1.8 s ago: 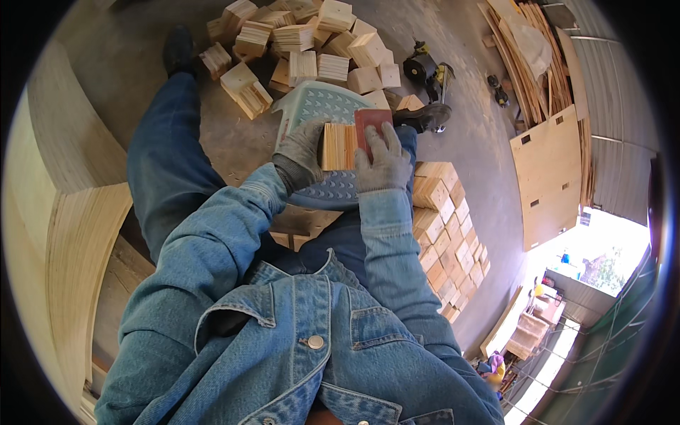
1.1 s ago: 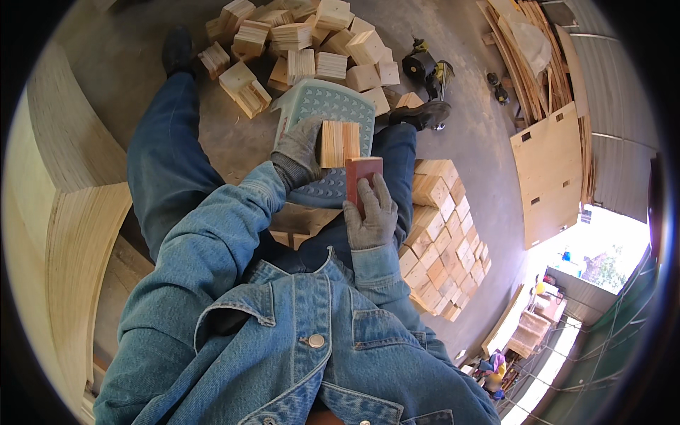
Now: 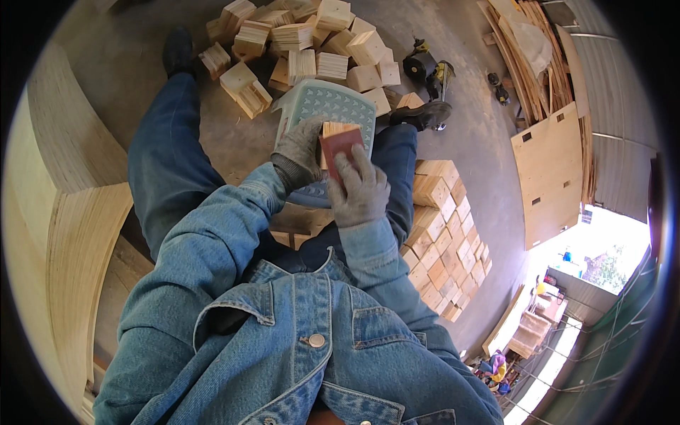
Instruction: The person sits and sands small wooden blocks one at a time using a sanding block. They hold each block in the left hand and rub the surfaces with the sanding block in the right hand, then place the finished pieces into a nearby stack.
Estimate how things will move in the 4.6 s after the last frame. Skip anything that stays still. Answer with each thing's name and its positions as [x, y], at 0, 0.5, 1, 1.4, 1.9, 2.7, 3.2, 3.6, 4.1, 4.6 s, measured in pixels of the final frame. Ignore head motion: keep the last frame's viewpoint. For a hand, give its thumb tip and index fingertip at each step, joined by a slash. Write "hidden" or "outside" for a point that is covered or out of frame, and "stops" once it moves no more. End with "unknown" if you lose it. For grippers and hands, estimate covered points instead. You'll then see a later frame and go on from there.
reddish-brown sanding block: [345, 154] [354, 132] [349, 160] [357, 116] [342, 180] [356, 167] [367, 154] [364, 153] [360, 150] [360, 148]
left hand: [337, 165]/[334, 126] [336, 164]/[332, 123] [337, 163]/[333, 125] [336, 166]/[332, 121] [335, 166]/[329, 121] [334, 165]/[331, 120] [332, 168]/[330, 122] [323, 169]/[332, 125] [315, 169]/[322, 160] [309, 187]/[309, 172]
right hand: [332, 185]/[339, 156] [339, 159]/[350, 131] [338, 191]/[345, 163] [342, 145]/[352, 118] [332, 213]/[337, 186] [342, 196]/[352, 167] [350, 184]/[363, 156] [349, 180]/[363, 153] [342, 177]/[356, 149] [342, 172]/[356, 146]

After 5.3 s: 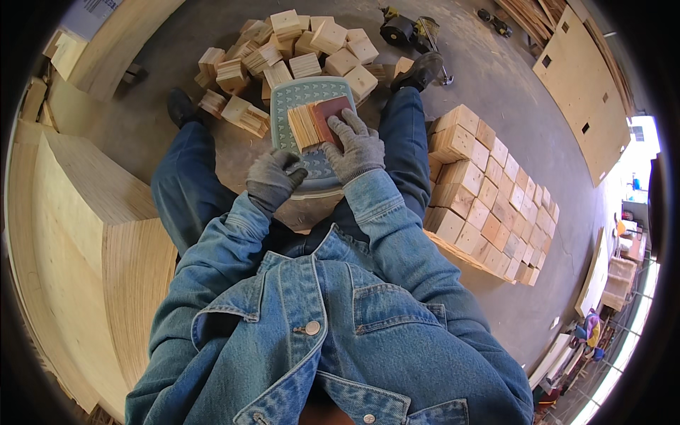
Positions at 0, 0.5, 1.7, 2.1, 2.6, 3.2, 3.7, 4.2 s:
reddish-brown sanding block: [337, 121] [334, 125] [327, 139] [334, 141] [332, 140] [325, 122] [324, 118] [336, 117]
left hand: [304, 176]/[293, 159] [316, 154]/[294, 109] [328, 144]/[306, 113] [326, 144]/[305, 112] [328, 143]/[306, 111] [324, 143]/[305, 112] [325, 145]/[304, 112] [326, 151]/[304, 112]
right hand: [328, 148]/[332, 120] [327, 154]/[330, 123] [322, 169]/[319, 144] [326, 169]/[323, 144] [328, 170]/[324, 145] [320, 152]/[319, 128] [320, 147]/[318, 121] [331, 145]/[334, 117]

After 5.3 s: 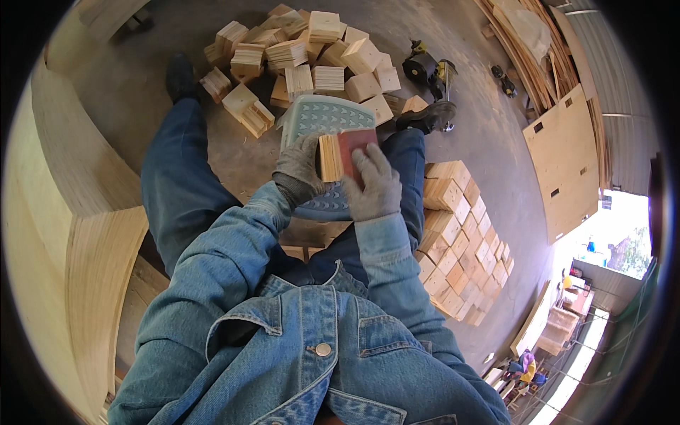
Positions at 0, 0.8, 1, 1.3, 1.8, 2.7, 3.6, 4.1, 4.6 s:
layered plywood block: [335, 157] [347, 162] [341, 161] [347, 161] [346, 161] [342, 162] [333, 165] stops
reddish-brown sanding block: [359, 153] [376, 138] [365, 145] [354, 113] [368, 134] [345, 133] [378, 162] [359, 164] [367, 166]
left hand: [333, 176]/[321, 135] [338, 182]/[327, 138] [336, 182]/[325, 136] [338, 183]/[329, 136] [339, 183]/[328, 137] [342, 183]/[329, 137] [315, 185]/[322, 131] [324, 201]/[325, 138] [334, 190]/[319, 137]
right hand: [346, 181]/[356, 153] [364, 155]/[374, 132] [356, 166]/[364, 142] [349, 126]/[358, 109] [362, 152]/[370, 130] [342, 156]/[346, 130] [371, 177]/[385, 154] [353, 183]/[366, 157] [360, 187]/[372, 160]

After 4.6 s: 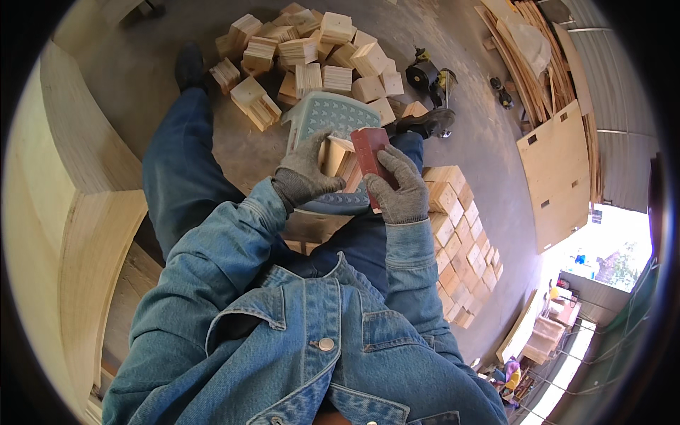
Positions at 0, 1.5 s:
left hand: [339, 183]/[327, 131] [324, 191]/[322, 137]

